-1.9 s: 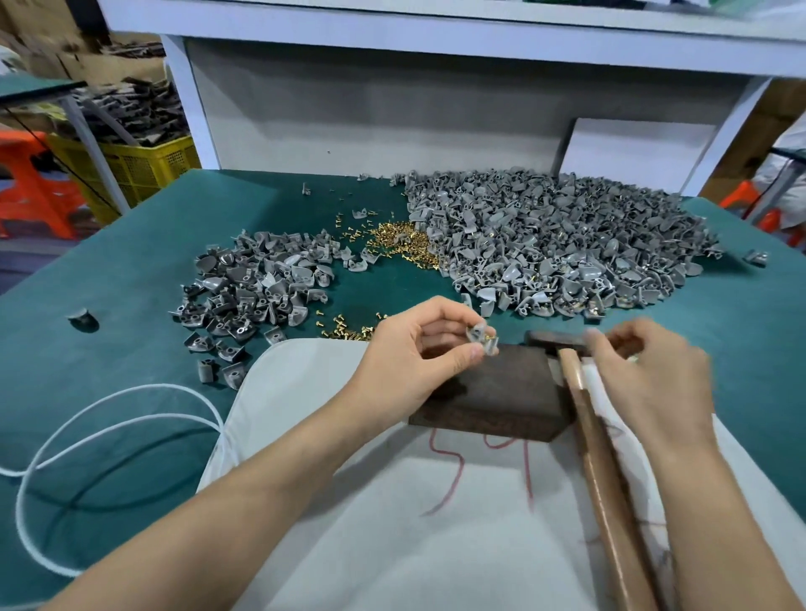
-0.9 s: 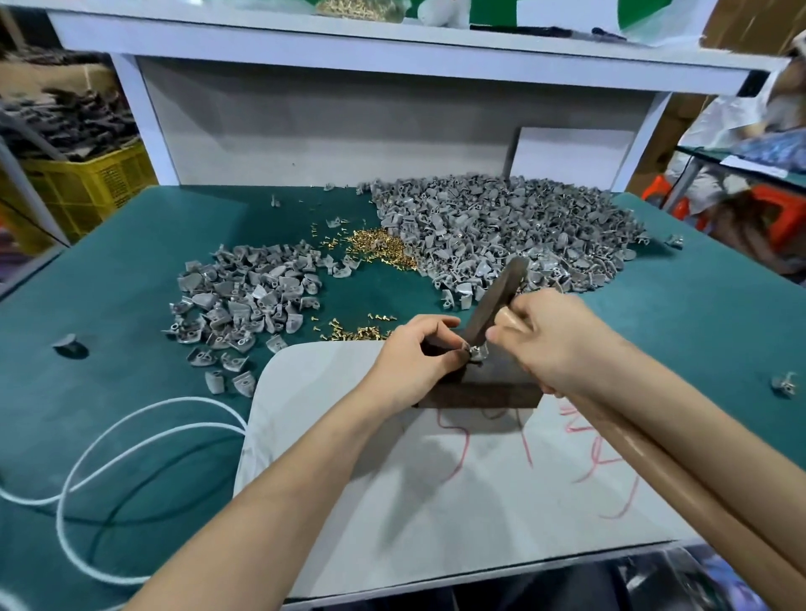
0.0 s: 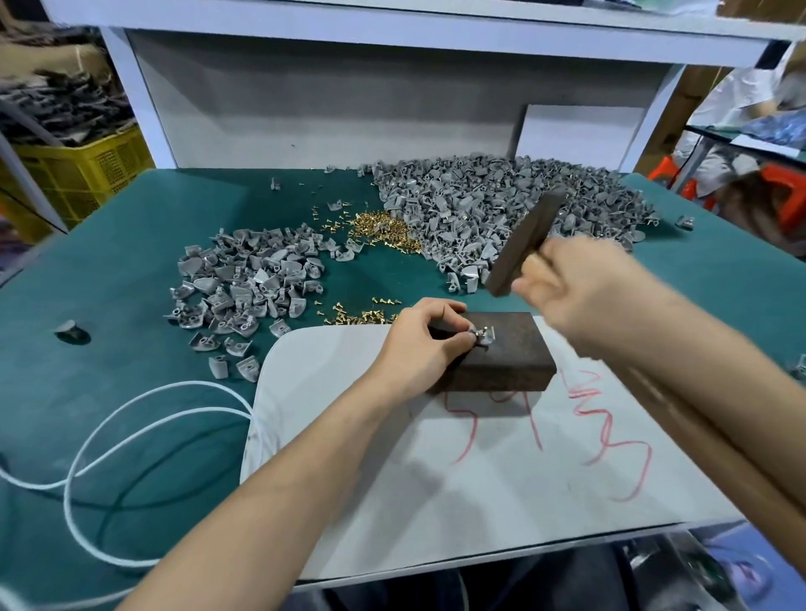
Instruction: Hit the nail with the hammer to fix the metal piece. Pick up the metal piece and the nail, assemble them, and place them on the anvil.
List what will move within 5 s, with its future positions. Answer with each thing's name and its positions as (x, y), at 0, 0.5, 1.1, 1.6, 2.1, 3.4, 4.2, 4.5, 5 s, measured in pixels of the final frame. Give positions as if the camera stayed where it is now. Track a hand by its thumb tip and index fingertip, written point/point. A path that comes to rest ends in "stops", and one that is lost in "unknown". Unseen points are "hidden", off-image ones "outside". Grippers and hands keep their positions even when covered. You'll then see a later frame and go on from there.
wooden-handled hammer: (649, 397) (639, 408) (675, 379) (646, 419) (633, 426) (599, 431) (593, 428) stops
small gray metal piece with brass nail: hidden hidden hidden hidden hidden hidden (441, 252) (446, 272) (451, 282)
left hand: (471, 336)/(471, 336) (469, 335)/(469, 334) (473, 337)/(472, 338) (473, 335)/(471, 342) (470, 332)/(471, 342) (348, 291)/(364, 286) (446, 273)/(453, 244) (456, 286)/(452, 262) (464, 295)/(458, 276)
right hand: (505, 274)/(526, 293) (511, 273)/(540, 299) (562, 277)/(569, 299) (570, 304)/(557, 314) (555, 312)/(544, 322) (560, 326)/(575, 342) (516, 276)/(528, 274) (461, 295)/(460, 288) (464, 302)/(466, 294)

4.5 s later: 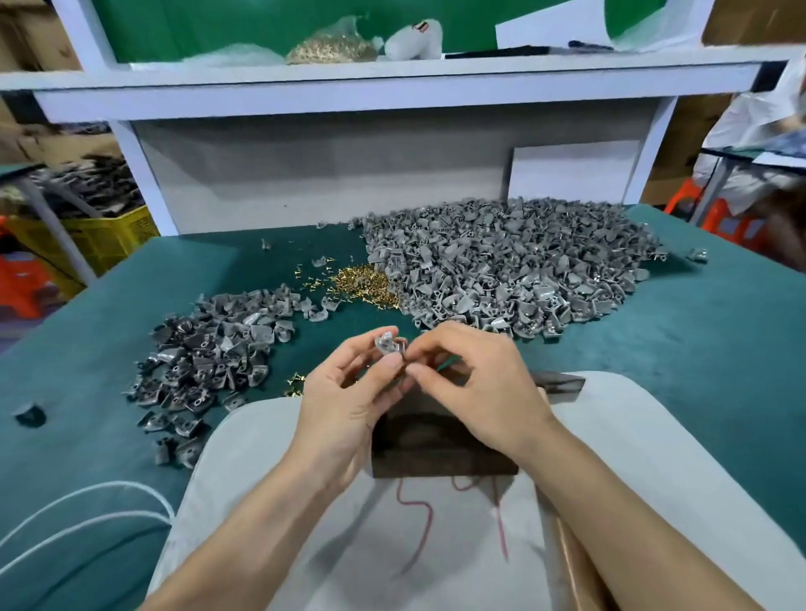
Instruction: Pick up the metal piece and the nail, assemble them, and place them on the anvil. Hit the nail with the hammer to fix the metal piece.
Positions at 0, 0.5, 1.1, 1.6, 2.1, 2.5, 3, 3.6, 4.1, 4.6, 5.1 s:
wooden-handled hammer: (569, 542) (569, 542) (569, 542) (569, 542) (569, 542) (569, 542) (569, 542) (569, 542) (569, 542) (581, 518) (617, 530)
small gray metal piece with brass nail: (389, 344) (397, 354) (415, 355) (417, 359) (419, 367) (416, 356) (423, 359) (421, 365) (419, 367) (432, 407) (432, 408)
left hand: (398, 360)/(397, 331) (408, 369)/(406, 346) (422, 373)/(420, 338) (422, 379)/(420, 347) (429, 386)/(425, 357) (418, 375)/(419, 342) (419, 376)/(423, 346) (413, 381)/(424, 355) (419, 378)/(423, 355) (430, 407)/(420, 403) (420, 408)/(419, 406)
right hand: (410, 367)/(406, 360) (415, 374)/(413, 367) (423, 356)/(421, 356) (422, 364)/(423, 367) (426, 371)/(422, 372) (440, 360)/(423, 362) (431, 372)/(424, 372) (431, 367)/(435, 375) (430, 372)/(429, 378) (530, 397)/(553, 418) (484, 386)/(495, 387)

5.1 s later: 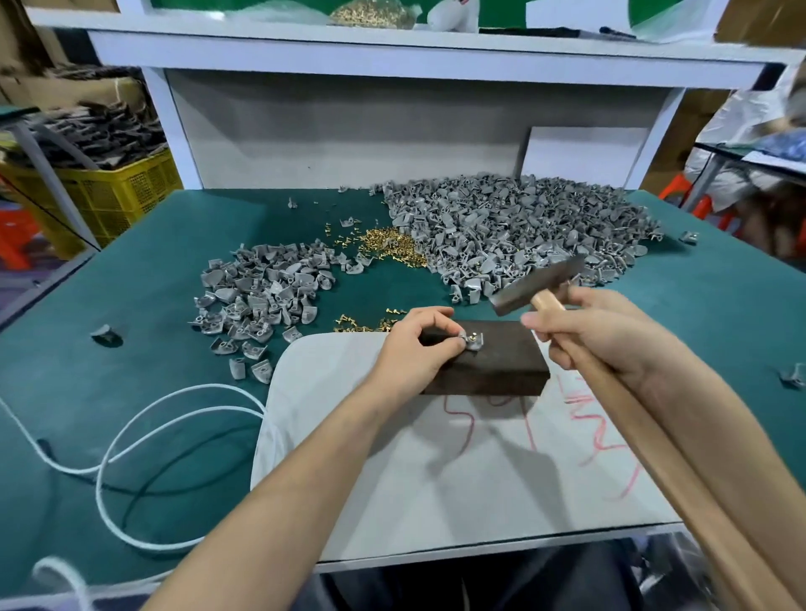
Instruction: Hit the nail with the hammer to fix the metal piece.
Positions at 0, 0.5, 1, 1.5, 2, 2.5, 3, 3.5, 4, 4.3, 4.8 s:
wooden-handled hammer: (630, 416) (611, 409) (599, 435) (600, 425) (581, 402) (628, 381) (591, 434) stops
right hand: (524, 318)/(533, 319) (492, 301)/(526, 316) (484, 304)/(514, 316) (488, 307)/(519, 320) (479, 299)/(510, 312) (549, 284)/(557, 304) (534, 298)/(541, 307) (478, 320)/(469, 319) (488, 324)/(479, 326) (478, 320)/(468, 321) (487, 337)/(478, 340)

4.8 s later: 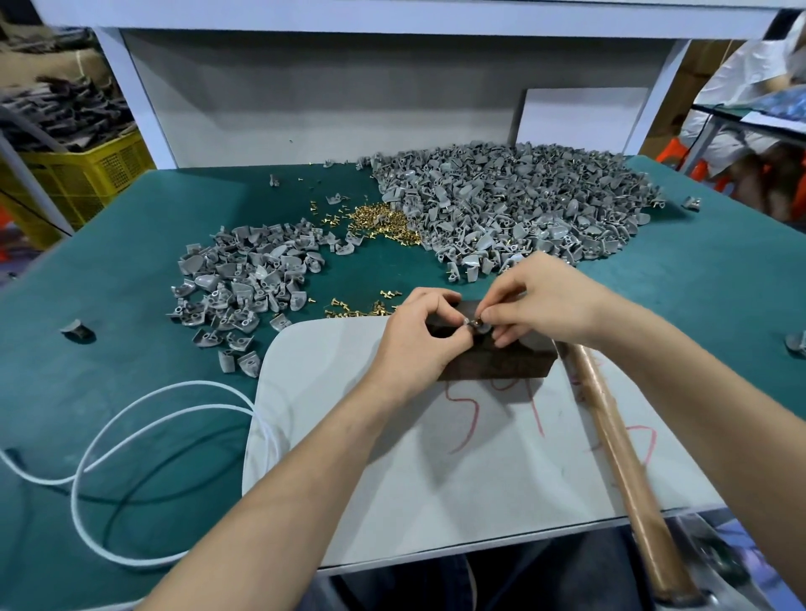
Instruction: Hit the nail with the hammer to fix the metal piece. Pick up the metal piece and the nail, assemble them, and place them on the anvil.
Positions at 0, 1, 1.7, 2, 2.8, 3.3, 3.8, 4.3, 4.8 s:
wooden-handled hammer: (611, 431) (611, 431) (652, 416) (653, 396) (649, 402) (649, 416) (626, 408) stops
small gray metal piece with brass nail: (477, 325) (477, 325) (477, 325) (476, 323) (478, 323) (479, 327) (481, 320) (492, 306) (490, 314)
left hand: (465, 329)/(461, 328) (465, 328)/(463, 328) (462, 327)/(464, 321) (463, 324)/(463, 321) (463, 324)/(463, 322) (466, 323)/(473, 325) (472, 326)/(474, 318) (464, 318)/(474, 312) (476, 318)/(485, 305)
right hand: (489, 317)/(480, 322) (559, 312)/(586, 332) (519, 309)/(556, 323) (512, 299)/(551, 311) (513, 300)/(549, 315) (577, 308)/(589, 308) (478, 327)/(483, 314) (491, 320)/(502, 309) (501, 323)/(503, 316)

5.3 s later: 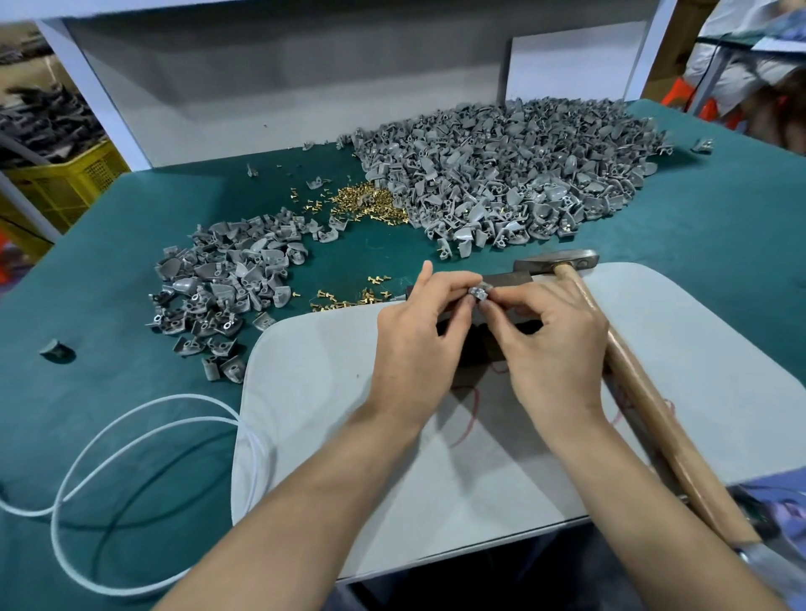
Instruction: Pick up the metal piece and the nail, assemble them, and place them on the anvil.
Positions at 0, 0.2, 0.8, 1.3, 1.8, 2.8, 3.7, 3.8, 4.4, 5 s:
right hand: (484, 304)/(487, 296) (487, 302)/(487, 291) (493, 306)/(490, 308) (497, 308)/(495, 308) (481, 306)/(481, 301) (482, 295)/(475, 272) (483, 298)/(485, 295) (482, 300)/(484, 298) (480, 303)/(481, 305) (480, 306)/(483, 309)

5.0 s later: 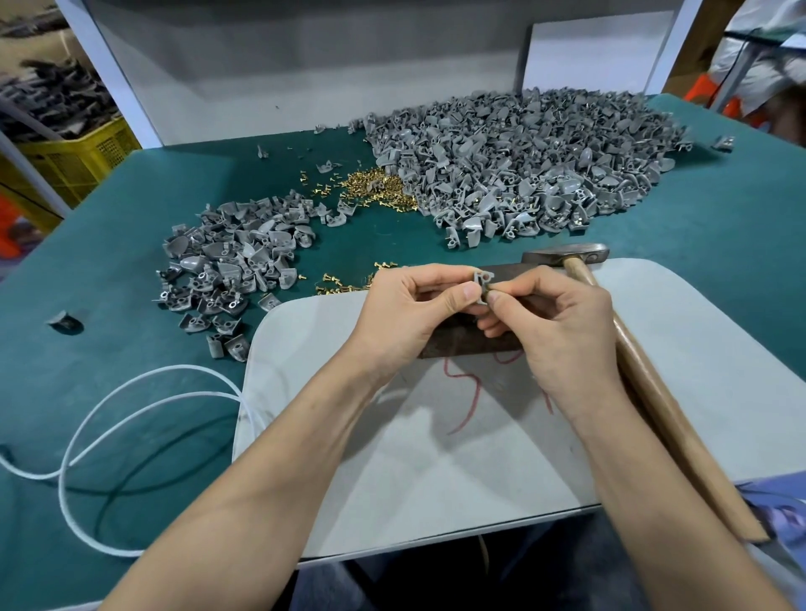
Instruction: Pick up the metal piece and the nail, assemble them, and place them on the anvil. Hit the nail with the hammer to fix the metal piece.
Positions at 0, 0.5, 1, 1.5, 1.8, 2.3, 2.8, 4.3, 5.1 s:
wooden-handled hammer: (649, 384) (649, 384) (649, 384) (649, 384) (664, 368) (673, 363) (638, 377) (655, 393) (607, 379)
small gray metal piece with brass nail: (482, 283) (482, 284) (483, 287) (475, 281) (481, 300) (479, 297) (478, 298) (479, 293) hidden
left hand: (474, 291)/(484, 269) (473, 292)/(484, 273) (477, 295)/(487, 267) (477, 292)/(472, 277) (473, 303)/(473, 297) (465, 298)/(474, 291) (468, 301)/(465, 295) (465, 295)/(469, 300) (400, 122)/(389, 156)
right hand: (486, 295)/(489, 298) (492, 293)/(489, 289) (490, 294)/(489, 290) (577, 267)/(594, 259) (577, 274)/(610, 286) (543, 236)/(558, 278) (501, 257)/(541, 294) (578, 255)/(583, 288) (583, 272)/(577, 295)

